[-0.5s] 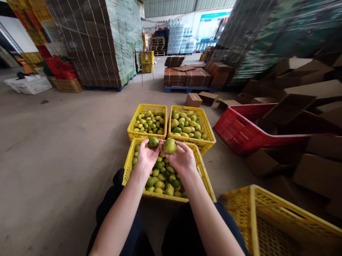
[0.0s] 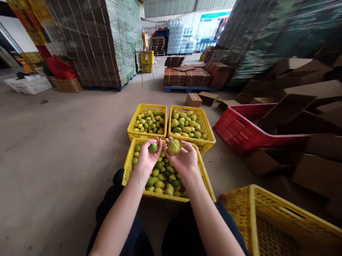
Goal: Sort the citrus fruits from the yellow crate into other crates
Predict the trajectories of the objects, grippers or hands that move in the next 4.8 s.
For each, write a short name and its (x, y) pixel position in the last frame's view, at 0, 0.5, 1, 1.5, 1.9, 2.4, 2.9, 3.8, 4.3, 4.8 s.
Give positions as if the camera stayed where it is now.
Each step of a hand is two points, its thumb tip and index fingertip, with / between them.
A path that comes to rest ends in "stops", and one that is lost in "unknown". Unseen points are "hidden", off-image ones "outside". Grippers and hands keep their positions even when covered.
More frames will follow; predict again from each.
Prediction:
yellow-green citrus fruit: (174, 147) (179, 150) (174, 148) (175, 145) (179, 149) stops
left hand: (155, 141)/(153, 137) (157, 142)/(155, 134) (157, 138)/(157, 139) (156, 136)/(157, 143) (159, 140)/(160, 145) (160, 142)/(162, 146) (158, 142)/(161, 144) (158, 143)/(163, 142) stops

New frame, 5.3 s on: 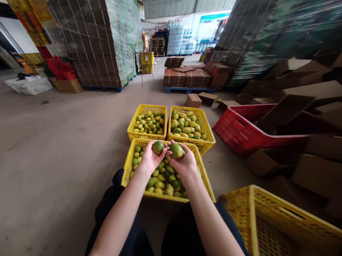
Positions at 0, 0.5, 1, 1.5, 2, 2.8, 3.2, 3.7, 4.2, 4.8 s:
small green citrus fruit: (158, 147) (159, 148) (158, 148) (159, 149) (159, 150) (157, 140) (158, 139) stops
yellow-green citrus fruit: (176, 151) (177, 152) (178, 151) (180, 152) (183, 154) (178, 145) (179, 146) (176, 146) (176, 144) (177, 143)
left hand: (157, 141)/(163, 141) (158, 141)/(162, 141) (157, 142)/(163, 142) (161, 138)/(166, 144) (160, 136)/(165, 146) (152, 137)/(162, 137) (153, 137)/(164, 136) (161, 138)/(158, 136) (168, 145)/(155, 133) (155, 136)/(163, 136)
right hand: (177, 144)/(175, 139) (177, 145)/(174, 140) (177, 144)/(175, 140) (180, 140)/(177, 141) (181, 142)/(179, 144) (182, 138)/(177, 137) (183, 139)/(176, 138) (178, 140)/(177, 140) unknown

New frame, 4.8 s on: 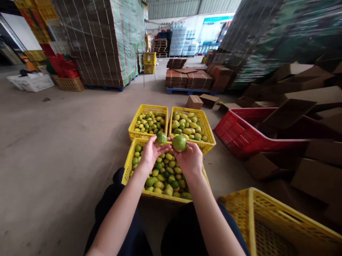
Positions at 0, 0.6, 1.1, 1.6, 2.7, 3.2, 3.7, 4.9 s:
small green citrus fruit: (161, 139) (166, 156) hidden hidden hidden hidden hidden hidden
yellow-green citrus fruit: (179, 143) (186, 144) (198, 155) (224, 163) (200, 145) hidden hidden hidden
left hand: (157, 136)/(165, 136) (167, 150)/(170, 151) (170, 188)/(168, 190) (155, 123)/(152, 124) (147, 173)/(145, 168) (149, 170)/(146, 166) (149, 168)/(146, 165) (151, 162)/(147, 160)
right hand: (185, 142)/(180, 138) (190, 139)/(182, 136) (197, 144)/(197, 142) (223, 151)/(221, 148) (199, 139)/(200, 139) (215, 120)/(204, 121) (189, 148)/(189, 146) (192, 133)/(190, 132)

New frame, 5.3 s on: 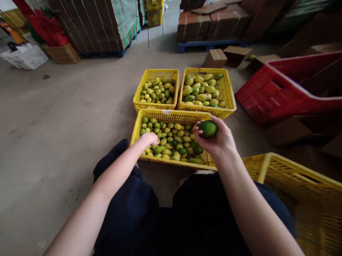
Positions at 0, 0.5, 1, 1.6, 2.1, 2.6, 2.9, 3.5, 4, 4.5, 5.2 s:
dark green citrus fruit: (207, 129) (211, 121) (215, 119) (211, 124) (205, 121) (195, 124) (195, 124) (194, 125) (194, 125) (194, 125) (195, 119)
large light green citrus fruit: hidden hidden hidden (174, 106) (172, 115) (168, 118) (168, 119) (168, 119) (168, 119) (168, 120) (167, 113)
right hand: (209, 117)/(206, 119) (216, 105)/(211, 108) (220, 106)/(215, 108) (214, 108)/(208, 113) (206, 108)/(205, 108) (193, 113)/(192, 113) (193, 113)/(191, 113) (192, 113)/(190, 113) (193, 114)/(191, 113) (192, 114)/(190, 113) (195, 107)/(199, 109)

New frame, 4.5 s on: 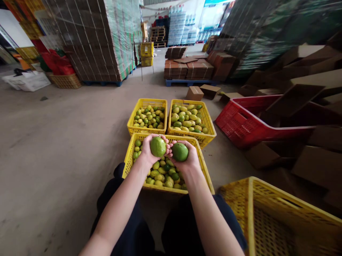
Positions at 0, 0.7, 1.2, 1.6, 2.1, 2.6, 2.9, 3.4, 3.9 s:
dark green citrus fruit: (180, 151) (180, 146) (180, 146) (179, 145) (176, 151) (177, 152) (176, 152) (173, 145) (175, 141)
large light green citrus fruit: (158, 146) (157, 140) (159, 139) (154, 141) (159, 146) (161, 148) (161, 148) (153, 141) (155, 138)
left hand: (160, 136)/(162, 137) (155, 131)/(155, 132) (155, 132)/(160, 129) (153, 129)/(157, 131) (160, 132)/(168, 140) (162, 134)/(171, 142) (163, 134)/(171, 142) (151, 133)/(157, 132) (151, 133)/(160, 132)
right hand: (178, 142)/(176, 141) (179, 136)/(183, 138) (184, 138)/(179, 137) (183, 134)/(178, 136) (179, 137)/(171, 143) (179, 138)/(172, 144) (179, 138)/(171, 144) (178, 137)/(172, 138) (180, 135)/(171, 135)

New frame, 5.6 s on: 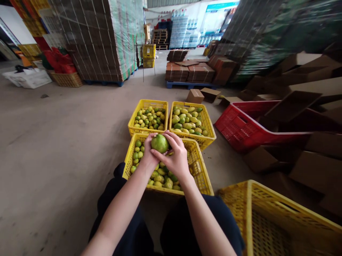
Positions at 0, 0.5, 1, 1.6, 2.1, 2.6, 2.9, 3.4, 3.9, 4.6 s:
dark green citrus fruit: hidden (166, 133) (163, 136) (163, 140) (164, 140) (155, 137) (153, 138) (153, 142) (155, 138) (156, 140)
large light green citrus fruit: (160, 144) (183, 136) (179, 139) (174, 147) (177, 145) (180, 147) (182, 149) (185, 150) (183, 148) (181, 150)
left hand: (156, 133)/(161, 137) (164, 128)/(163, 125) (161, 126)/(165, 128) (160, 128)/(167, 135) (163, 133)/(167, 134) (152, 129)/(161, 130) (150, 132)/(155, 127) (150, 133)/(151, 133) (153, 129)/(152, 130) (153, 134)/(157, 131)
right hand: (154, 151)/(161, 134) (174, 140)/(189, 130) (170, 144)/(181, 132) (175, 135)/(170, 140) (175, 139)/(177, 136) (182, 135)/(175, 140) (185, 140)/(180, 137) (188, 141)/(184, 138) (185, 137)/(185, 140) (182, 142)/(178, 140)

